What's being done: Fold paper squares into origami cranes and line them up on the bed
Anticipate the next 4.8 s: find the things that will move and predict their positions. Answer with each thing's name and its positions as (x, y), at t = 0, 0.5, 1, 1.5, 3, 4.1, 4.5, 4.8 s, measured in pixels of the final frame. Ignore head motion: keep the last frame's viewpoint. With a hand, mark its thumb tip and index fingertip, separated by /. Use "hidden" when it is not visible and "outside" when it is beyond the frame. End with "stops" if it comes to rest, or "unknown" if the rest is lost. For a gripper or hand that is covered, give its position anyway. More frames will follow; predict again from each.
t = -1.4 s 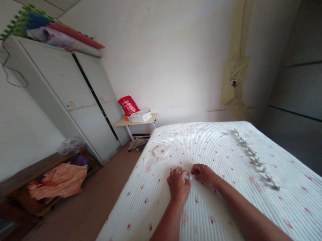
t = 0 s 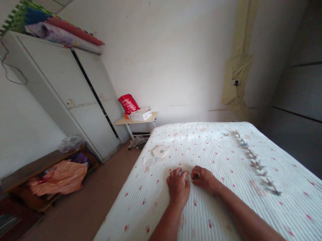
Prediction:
left hand: (186, 182)/(188, 173) (186, 180)/(187, 175) (185, 181)/(187, 175) (185, 182)/(187, 174) (184, 179)/(185, 171) (185, 174)/(187, 173) stops
right hand: (196, 181)/(194, 181) (197, 179)/(194, 181) (196, 179)/(193, 179) (192, 178)/(193, 180) (190, 174)/(190, 177) (190, 172)/(188, 173) stops

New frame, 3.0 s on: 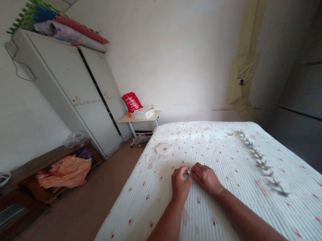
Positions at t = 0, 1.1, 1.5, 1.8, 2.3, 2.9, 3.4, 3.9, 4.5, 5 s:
right hand: (193, 172)/(193, 175) (194, 170)/(191, 171) (193, 170)/(191, 172) (193, 171)/(191, 172) (193, 171)/(191, 172) (194, 171)/(191, 173) (194, 171)/(191, 172) (195, 170)/(193, 173) (193, 170)/(191, 170) (192, 171)/(190, 167)

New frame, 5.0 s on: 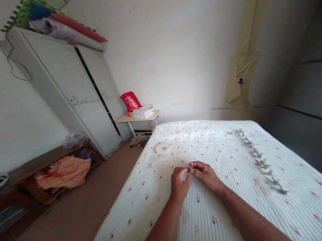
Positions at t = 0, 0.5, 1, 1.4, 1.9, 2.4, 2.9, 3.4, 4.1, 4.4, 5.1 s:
left hand: (187, 176)/(191, 169) (187, 175)/(190, 168) (187, 175)/(190, 168) (187, 176)/(190, 168) (186, 175)/(190, 169) (186, 176)/(191, 169) (186, 176)/(190, 168) (186, 175)/(191, 168) (187, 177)/(194, 166) (188, 172)/(190, 165) (186, 174)/(187, 161)
right hand: (192, 171)/(190, 166) (192, 172)/(189, 166) (192, 171)/(190, 166) (192, 171)/(189, 165) (192, 171)/(190, 164) (191, 172)/(190, 164) (192, 171)/(190, 164) (191, 171)/(191, 163) (194, 169)/(195, 160) (194, 171)/(190, 161) (194, 173)/(189, 162)

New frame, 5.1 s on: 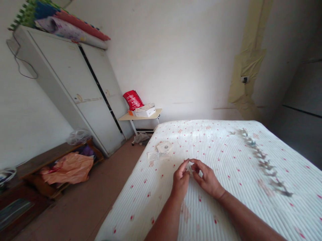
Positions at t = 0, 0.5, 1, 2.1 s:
left hand: (188, 173)/(189, 160) (188, 173)/(190, 170) (187, 170)/(187, 168) (188, 169)/(187, 168)
right hand: (196, 172)/(191, 161) (197, 171)/(191, 162) (196, 172)/(191, 168) (193, 166)/(191, 168)

